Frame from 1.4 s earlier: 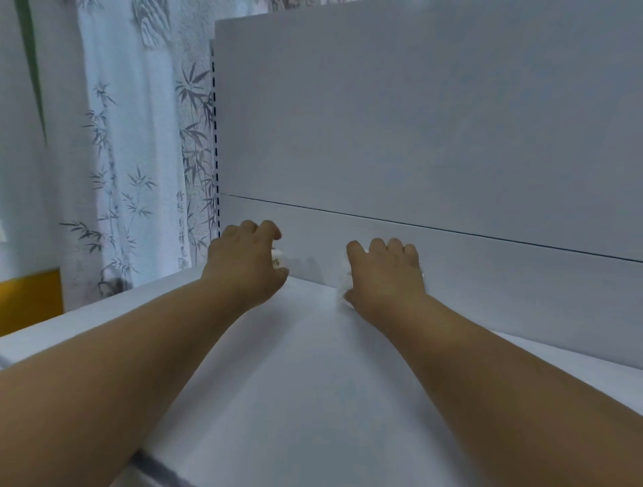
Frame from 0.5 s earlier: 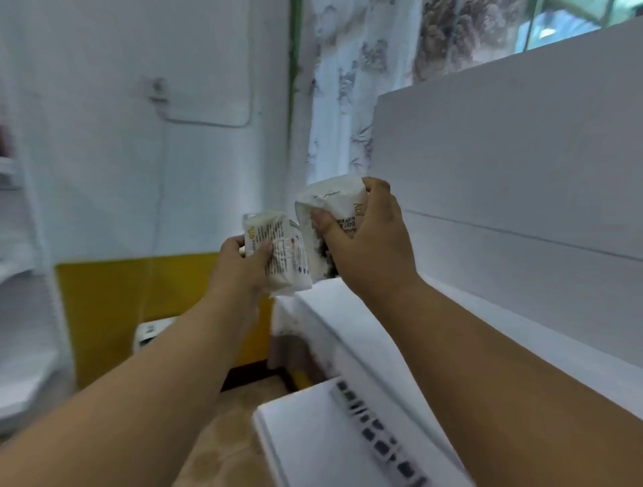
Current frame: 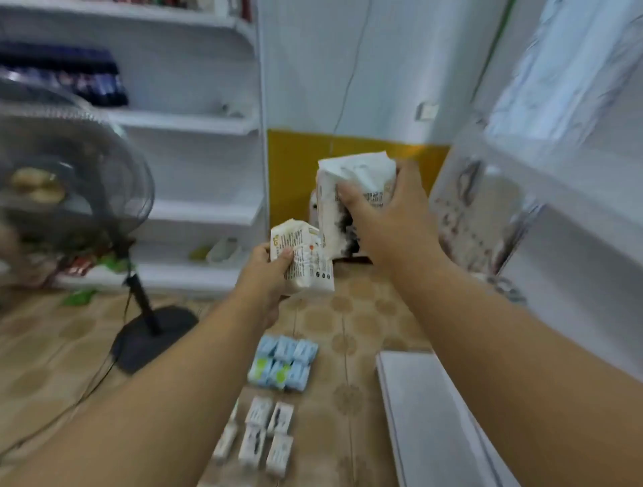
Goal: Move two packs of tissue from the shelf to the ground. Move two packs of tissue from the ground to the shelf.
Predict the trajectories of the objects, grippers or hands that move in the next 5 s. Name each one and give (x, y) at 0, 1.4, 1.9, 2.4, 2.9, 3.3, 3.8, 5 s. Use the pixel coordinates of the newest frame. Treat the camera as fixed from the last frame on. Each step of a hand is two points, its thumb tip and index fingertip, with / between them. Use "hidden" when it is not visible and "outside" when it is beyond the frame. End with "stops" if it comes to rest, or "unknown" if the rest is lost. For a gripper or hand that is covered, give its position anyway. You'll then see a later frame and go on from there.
white tissue pack with ink print: (301, 258) (230, 414) (236, 416) (252, 427) stops
white tissue pack with ink print: (354, 201) (258, 436) (266, 432) (269, 427) stops
left hand: (277, 256)/(277, 253) (229, 415)/(223, 409) (238, 426)/(234, 412) (240, 369)/(243, 356) (228, 349)/(242, 325) (265, 465)/(298, 399) unknown
right hand: (328, 188)/(362, 175) (249, 419)/(262, 417) (261, 420)/(277, 412) (255, 366)/(265, 350) (256, 353)/(281, 327) outside/(372, 448) unknown

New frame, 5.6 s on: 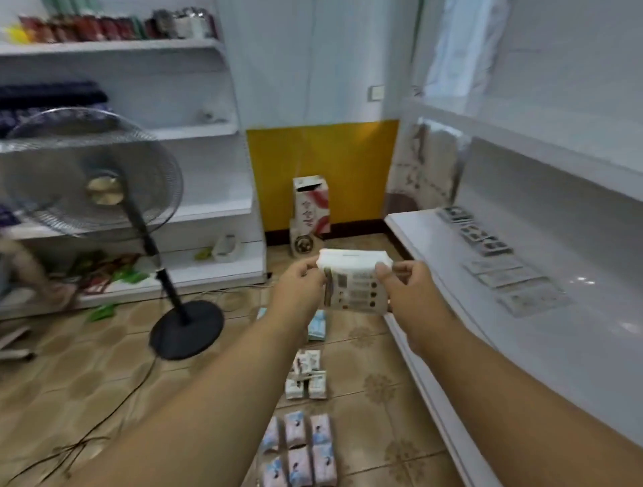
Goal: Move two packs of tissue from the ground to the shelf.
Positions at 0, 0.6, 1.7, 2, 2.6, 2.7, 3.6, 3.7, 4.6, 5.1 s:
white tissue pack with ink print: (354, 280) (292, 285) (295, 376) (293, 369) (295, 378) (295, 378) (295, 378) (295, 378) hidden hidden
blue tissue pack with green circles: (264, 316) (264, 316) (264, 316) (264, 316) (264, 316) (264, 316) (264, 315) (262, 311) (296, 161) (383, 79)
blue tissue pack with green circles: (281, 312) (281, 312) (281, 312) (281, 312) (281, 312) (281, 312) (282, 311) (279, 307) (312, 148) (407, 72)
left hand: (319, 272)/(326, 258) (268, 268)/(267, 274) (281, 360)/(281, 355) (281, 343)/(282, 338) (262, 276)/(263, 272) (264, 279)/(264, 275) (267, 316)/(257, 318) (265, 312)/(255, 313) (297, 158)/(295, 154) (373, 95)/(370, 77)
right hand: (371, 262)/(378, 272) (305, 259)/(305, 276) (294, 359)/(298, 358) (288, 340)/(295, 336) (269, 275)/(274, 271) (272, 277)/(276, 274) (280, 312)/(287, 316) (278, 306)/(284, 311) (316, 147)/(317, 148) (410, 74)/(415, 72)

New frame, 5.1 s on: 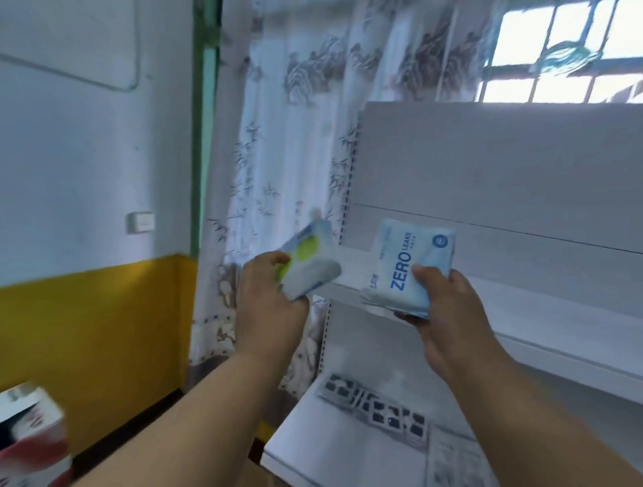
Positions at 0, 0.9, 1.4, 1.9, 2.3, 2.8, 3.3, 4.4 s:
blue tissue pack with green circles: (306, 259) (370, 249) (363, 263) (368, 242) (370, 241) (370, 241) (374, 238) hidden
blue tissue pack with green circles: (410, 266) (423, 232) (421, 271) (418, 230) (412, 235) (411, 241) (417, 236) hidden
left hand: (299, 296)/(287, 258) (353, 247)/(361, 236) (371, 250)/(362, 240) (362, 225)/(362, 222) (365, 230)/(367, 218) (368, 241)/(371, 220) (370, 243)/(376, 224) outside
right hand: (412, 268)/(414, 263) (426, 245)/(431, 232) (424, 266)/(424, 259) (414, 232)/(426, 229) (402, 232)/(398, 241) (398, 235)/(392, 244) (390, 236)/(384, 230) outside

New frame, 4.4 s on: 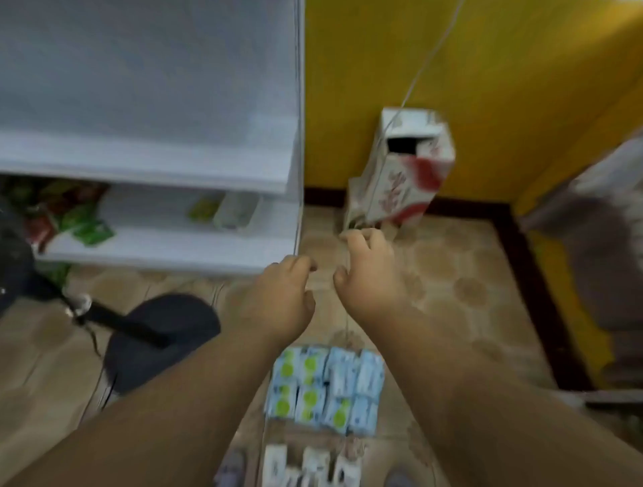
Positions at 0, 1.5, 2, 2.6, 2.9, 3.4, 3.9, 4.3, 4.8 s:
blue tissue pack with green circles: (309, 405) (292, 405) (269, 403) (325, 303) outside hidden hidden hidden hidden
blue tissue pack with green circles: (281, 401) (281, 401) (275, 407) (440, 325) hidden hidden hidden hidden hidden
left hand: (309, 289)/(316, 264) (293, 412)/(285, 404) (269, 407)/(269, 403) (317, 304)/(311, 297) outside unknown
right hand: (340, 268)/(342, 238) (292, 388)/(292, 389) (284, 396)/(287, 401) (428, 285)/(436, 278) unknown

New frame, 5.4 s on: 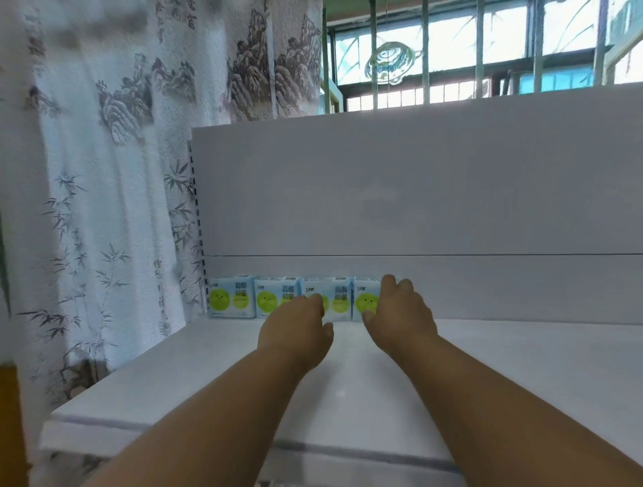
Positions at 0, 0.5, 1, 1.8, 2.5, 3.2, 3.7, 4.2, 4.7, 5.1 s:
blue tissue pack with green circles: hidden hidden hidden hidden hidden hidden (42, 371) (219, 310) (232, 304) (231, 302)
blue tissue pack with green circles: hidden hidden hidden hidden hidden outside (101, 323) (274, 293) (267, 305) (260, 306)
left hand: (330, 316)/(322, 309) outside unknown
right hand: (363, 307)/(383, 281) outside unknown

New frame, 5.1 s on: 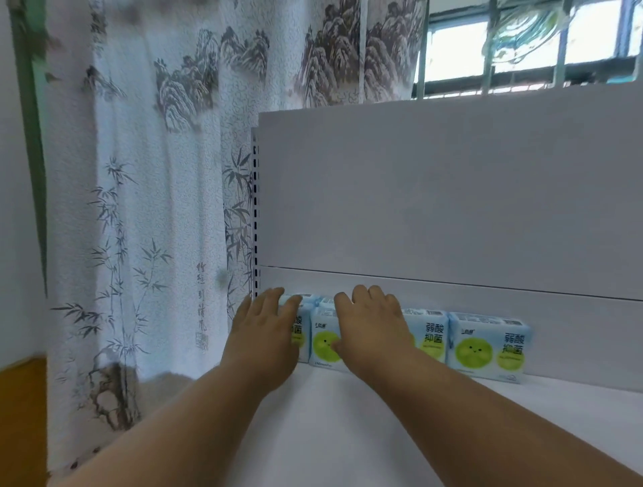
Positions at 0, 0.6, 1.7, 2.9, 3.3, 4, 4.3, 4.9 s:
blue tissue pack with green circles: hidden hidden hidden hidden hidden outside outside (434, 358)

